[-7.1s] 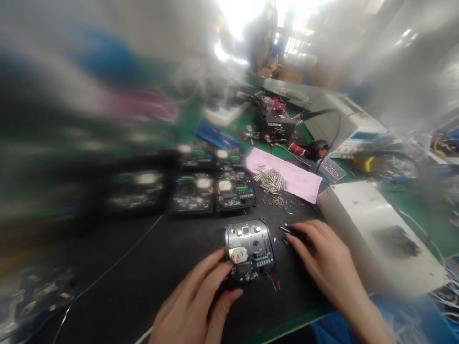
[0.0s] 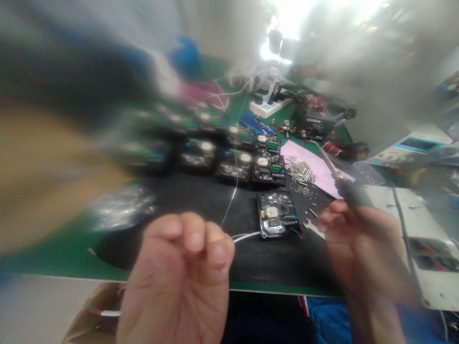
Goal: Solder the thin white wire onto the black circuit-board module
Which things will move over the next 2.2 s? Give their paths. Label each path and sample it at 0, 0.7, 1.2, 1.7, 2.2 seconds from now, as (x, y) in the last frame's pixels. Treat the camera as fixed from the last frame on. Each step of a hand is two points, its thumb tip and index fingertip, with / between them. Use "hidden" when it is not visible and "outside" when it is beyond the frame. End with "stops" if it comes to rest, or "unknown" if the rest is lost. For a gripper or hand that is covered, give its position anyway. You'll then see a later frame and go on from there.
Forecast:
thin silver solder wire: (233, 197) (234, 186) (223, 202) stops
black-handled soldering iron: (351, 194) (344, 225) (340, 239) (329, 238) (331, 240)
left hand: (169, 240)/(199, 226) (252, 220)/(255, 214) (260, 222)/(269, 216) stops
right hand: (354, 239)/(359, 212) (378, 251)/(360, 229) (369, 251)/(342, 247) (356, 237)/(335, 235) (358, 247)/(334, 251)

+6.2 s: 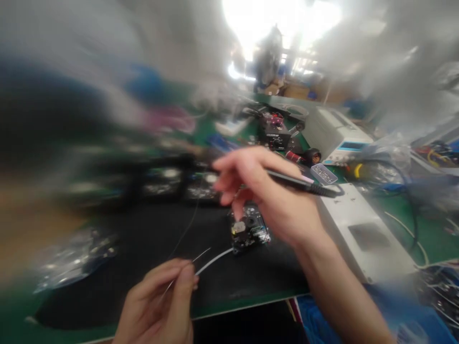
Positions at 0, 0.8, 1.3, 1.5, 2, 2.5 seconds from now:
thin silver solder wire: (185, 232) (175, 249) (169, 240) stops
black-handled soldering iron: (280, 177) (279, 235) (281, 249) (275, 265) (273, 266) (283, 267)
left hand: (190, 271)/(176, 272) (232, 297)/(224, 294) (208, 261)/(205, 254) (213, 257)/(211, 251) stops
right hand: (238, 172)/(217, 171) (261, 278)/(270, 274) (292, 287)/(283, 253) (265, 274)/(271, 243) (267, 283)/(272, 254) (301, 285)/(290, 266)

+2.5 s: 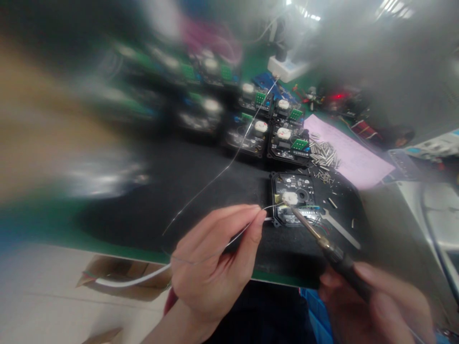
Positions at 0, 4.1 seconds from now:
thin silver solder wire: (204, 189) (197, 197)
black-handled soldering iron: (342, 265) (364, 270)
left hand: (255, 223)/(261, 214) (257, 236)/(267, 231)
right hand: (368, 297)/(360, 270) (407, 321)/(384, 285)

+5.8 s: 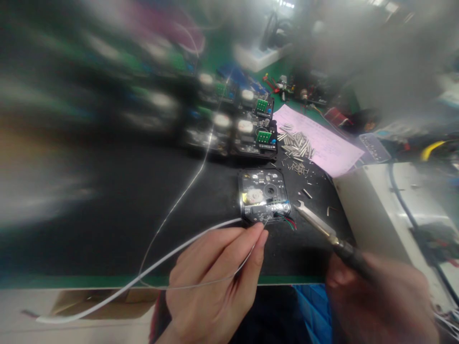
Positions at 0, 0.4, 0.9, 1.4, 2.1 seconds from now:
right hand: (391, 287)/(369, 266) (376, 277)/(356, 258) (373, 276)/(354, 254) (380, 278)/(361, 260) (380, 278)/(360, 259)

